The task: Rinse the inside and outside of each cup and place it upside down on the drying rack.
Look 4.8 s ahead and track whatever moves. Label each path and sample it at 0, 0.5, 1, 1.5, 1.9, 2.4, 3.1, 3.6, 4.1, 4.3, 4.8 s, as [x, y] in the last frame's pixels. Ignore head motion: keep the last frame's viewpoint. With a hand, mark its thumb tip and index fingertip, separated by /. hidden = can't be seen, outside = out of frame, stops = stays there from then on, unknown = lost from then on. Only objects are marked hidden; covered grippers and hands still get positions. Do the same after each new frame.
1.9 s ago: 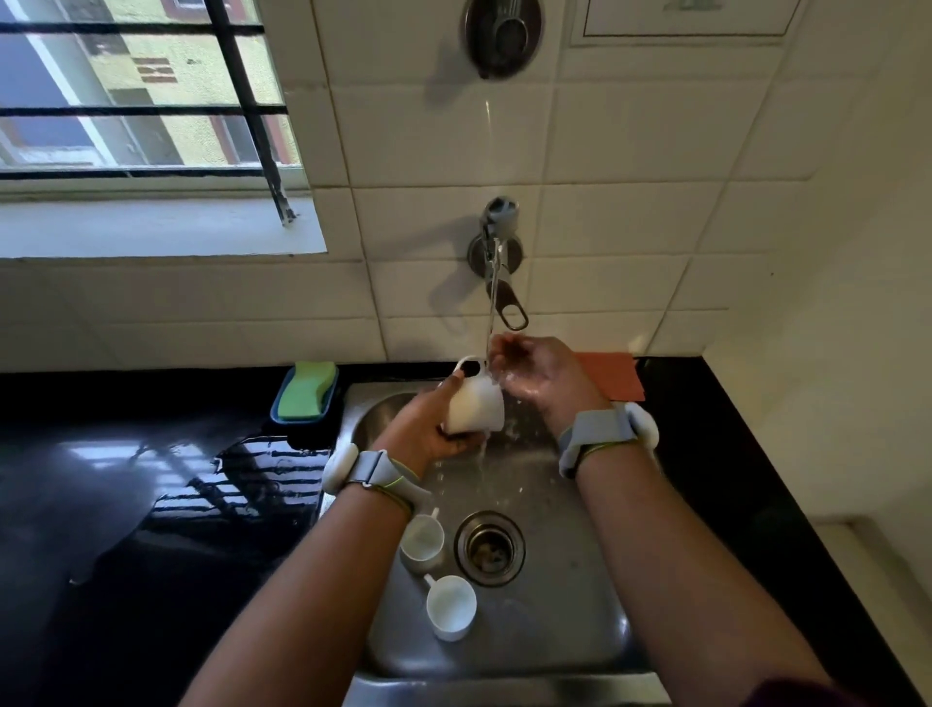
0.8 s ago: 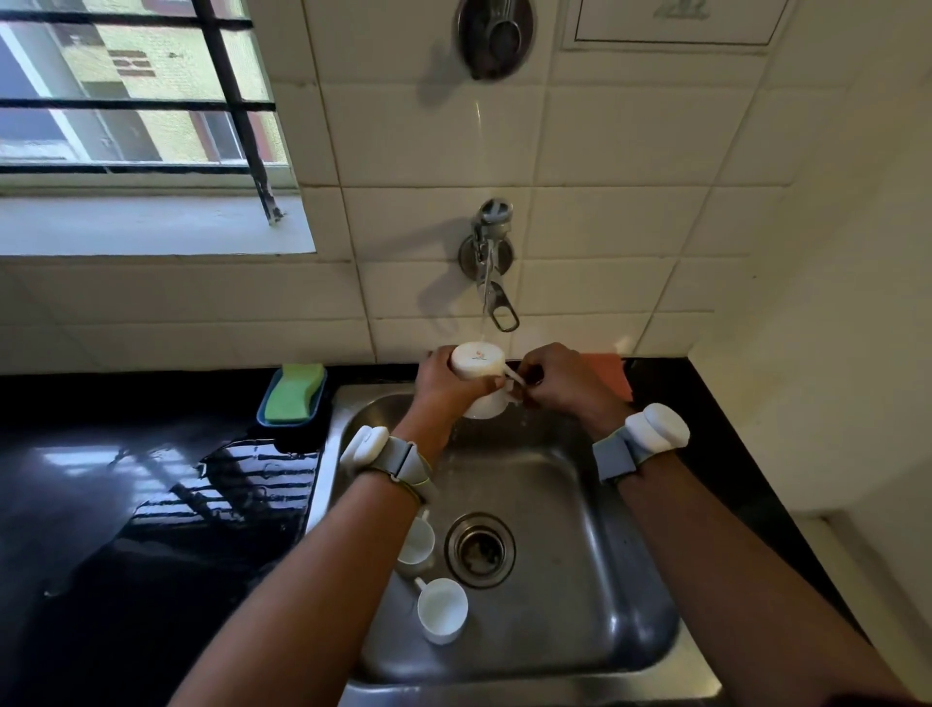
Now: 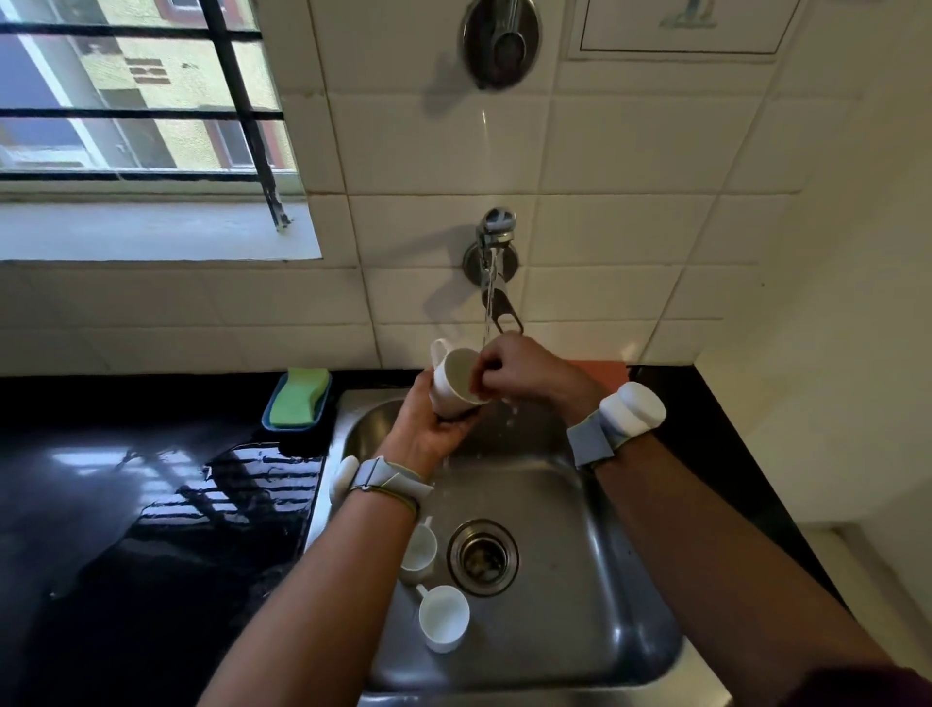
white ceramic cup: [457, 382] [476, 375] [460, 384] [484, 406] [462, 429] [445, 453] [251, 470] [203, 488] stops
left hand: [448, 363]/[468, 381] [459, 364]/[478, 384] [442, 365]/[462, 388] [479, 383]/[474, 380] [476, 413]/[441, 390] [471, 451]/[431, 413] [276, 468]/[234, 434] [232, 487]/[188, 454] [254, 450]/[217, 410] [327, 441]/[311, 408] [392, 504]/[392, 481]
right hand: [481, 378]/[470, 382] [459, 394]/[473, 421] [476, 368]/[468, 391] [485, 427]/[475, 419] [518, 440]/[500, 427] [478, 455]/[478, 446] [282, 477]/[289, 470] [240, 494]/[248, 487] [273, 491]/[284, 476] [349, 480]/[354, 471] [404, 554]/[421, 518]

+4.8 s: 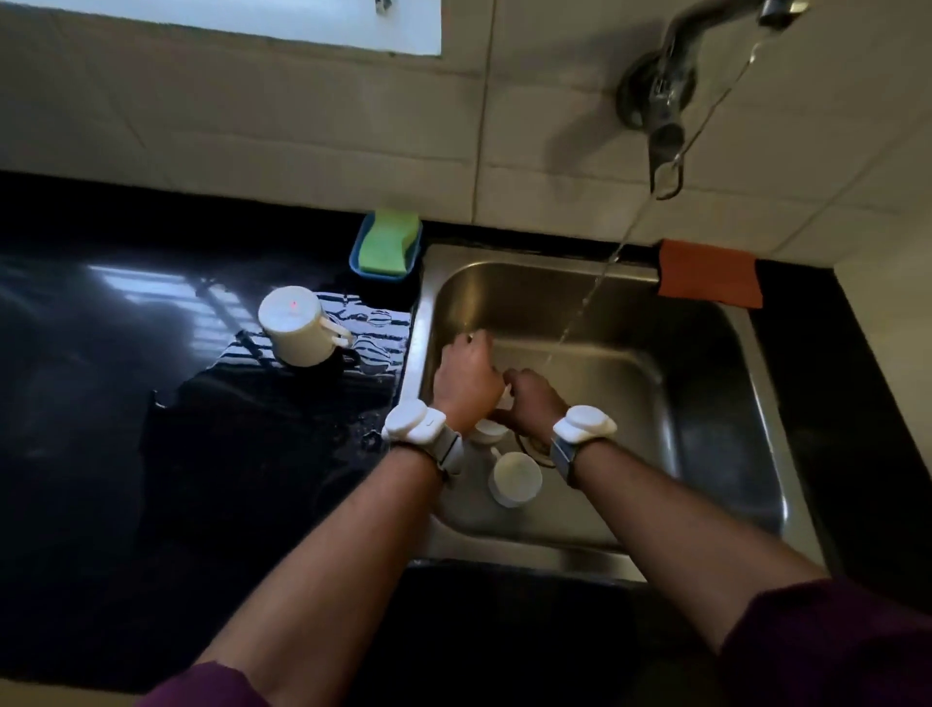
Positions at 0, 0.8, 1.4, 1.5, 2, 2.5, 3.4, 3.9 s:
white ceramic cup: [491, 426] [531, 361] [600, 293] [593, 292] [609, 264] [608, 233] [606, 250] [609, 241]
left hand: [487, 366]/[485, 343] [513, 373]/[504, 353] [596, 331]/[568, 273] [599, 329]/[572, 272] [618, 303]/[597, 236] [617, 220]/[617, 207] [613, 200]/[610, 244] [592, 217]/[640, 256]
right hand: [484, 417]/[500, 385] [517, 377]/[545, 346] [586, 305]/[614, 263] [584, 305]/[609, 259] [610, 268]/[634, 227] [621, 205]/[601, 226] [613, 191]/[599, 227] [598, 217]/[608, 228]

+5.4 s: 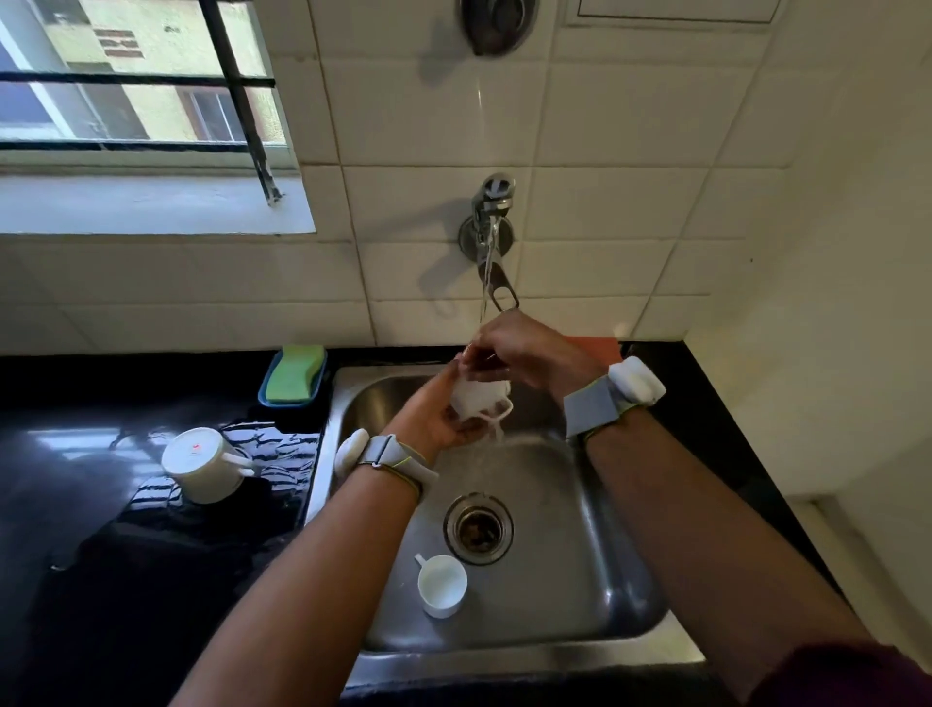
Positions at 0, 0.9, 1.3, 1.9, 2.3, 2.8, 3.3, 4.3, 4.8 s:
white ceramic cup: [481, 394] [473, 353] [474, 334] [462, 331] [463, 331] [464, 345] [470, 353] [479, 403] [469, 397]
left hand: [476, 358]/[480, 387] [454, 321]/[461, 342] [458, 314]/[471, 328] [445, 322]/[488, 338] [454, 331]/[495, 343] [439, 328]/[472, 350] [463, 328]/[457, 338] [479, 365]/[477, 393] [489, 376]/[449, 368]
right hand: [481, 349]/[465, 363] [477, 326]/[477, 317] [470, 292]/[481, 285] [437, 354]/[447, 353] [437, 344]/[456, 342] [519, 319]/[500, 323] [486, 364]/[490, 353] [479, 357]/[469, 350] [496, 364]/[489, 361]

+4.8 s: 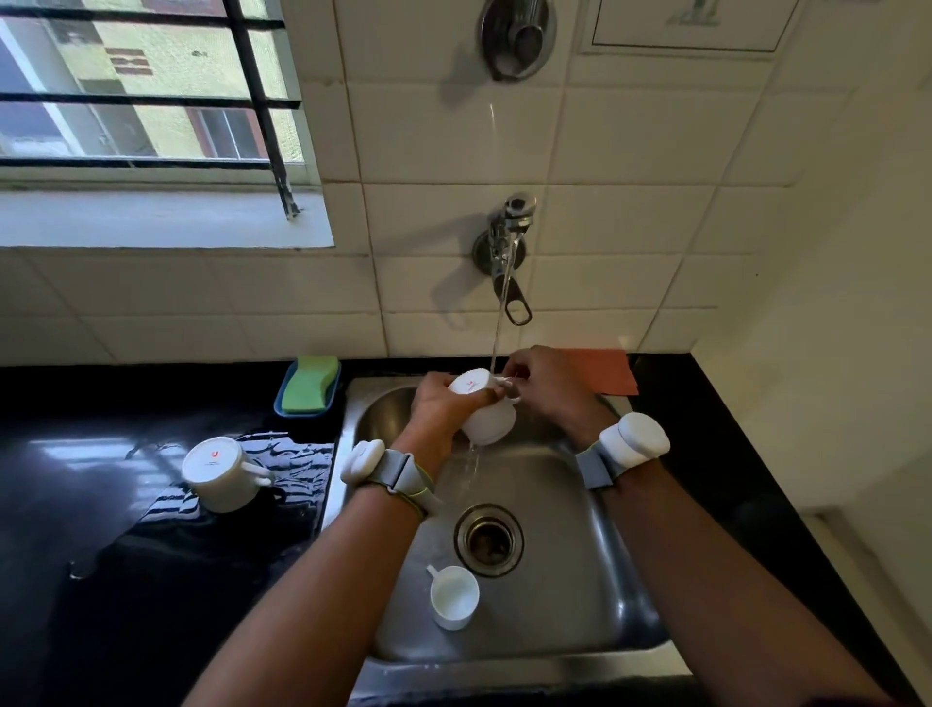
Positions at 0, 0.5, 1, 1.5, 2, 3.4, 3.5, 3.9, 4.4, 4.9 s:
white ceramic cup: [484, 407] [500, 366] [476, 366] [484, 367] [473, 392] [202, 529] stops
left hand: [504, 387]/[463, 379] [525, 354]/[484, 328] [454, 341]/[464, 365] [469, 348]/[498, 369] [480, 371]/[451, 364] [232, 536]/[183, 503] [225, 535]/[176, 504] [222, 530]/[174, 492] [377, 459]/[376, 454] [432, 537]/[432, 544]
right hand: [510, 375]/[504, 372] [534, 366]/[529, 361] [518, 355]/[496, 354] [465, 391]/[474, 405] [510, 383]/[506, 376] [244, 531]/[250, 526] [238, 534]/[243, 529] [236, 539]/[242, 528] [392, 497]/[389, 485] [449, 610]/[441, 555]

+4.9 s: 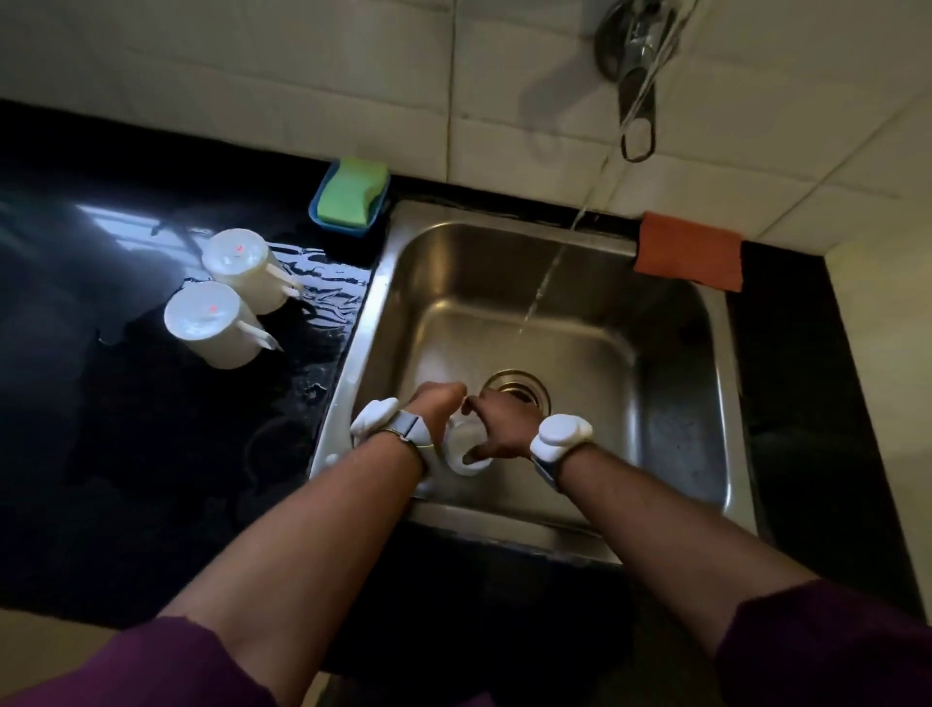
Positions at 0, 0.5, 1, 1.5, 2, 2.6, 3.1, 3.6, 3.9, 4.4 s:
small white ceramic cup: [467, 445] [465, 444] [529, 302] [576, 238] [561, 218] [558, 219] [557, 209] [548, 240] [551, 270] [541, 275]
right hand: [464, 459]/[465, 408] [467, 465]/[462, 410] [517, 327]/[532, 277] [564, 259]/[593, 206] [551, 234]/[580, 176] [549, 232]/[575, 171] [549, 217]/[548, 205] [602, 241]/[598, 233] [536, 289]/[544, 285] [582, 208]/[567, 211]

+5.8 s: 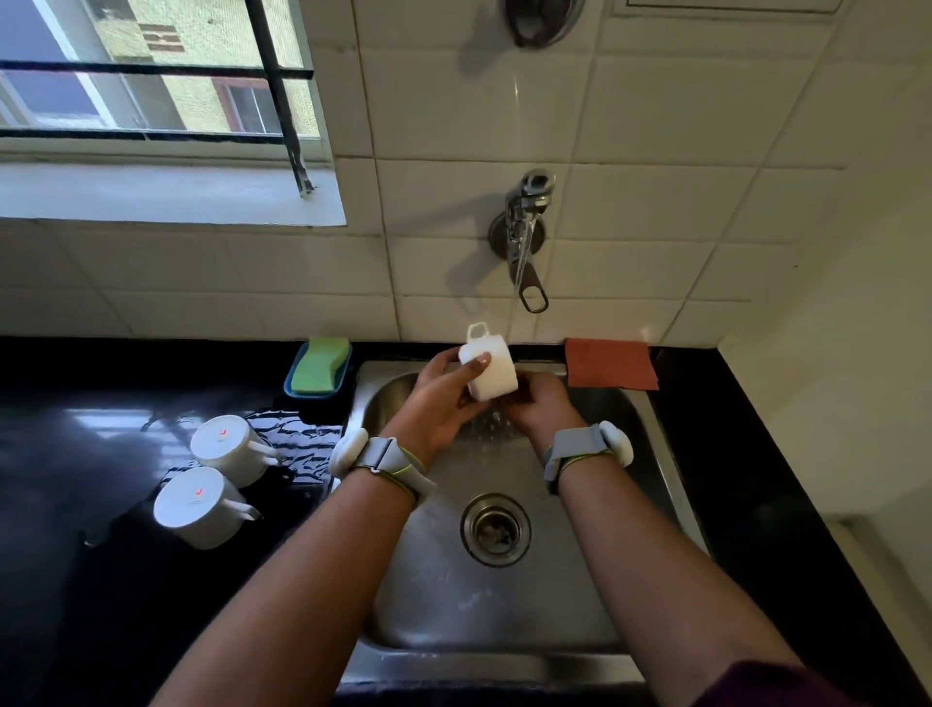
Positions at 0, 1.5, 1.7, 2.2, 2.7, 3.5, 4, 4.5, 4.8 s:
small white ceramic cup: [488, 366] [483, 353] [495, 354] [487, 355] [499, 374] [523, 345] [515, 375] [487, 362] [471, 405]
left hand: [487, 361]/[476, 352] [461, 332]/[490, 354] [476, 342]/[495, 353] [470, 347]/[489, 355] [483, 367]/[491, 372] [505, 368]/[512, 350] [494, 369]/[502, 358] [476, 360]/[464, 335] [478, 420]/[457, 370]
right hand: [515, 382]/[506, 373] [497, 372]/[483, 358] [473, 384]/[474, 377] [467, 375]/[459, 374] [524, 345]/[519, 343] [515, 365]/[525, 316] [514, 373]/[525, 338] [506, 347]/[493, 352] [504, 380]/[502, 384]

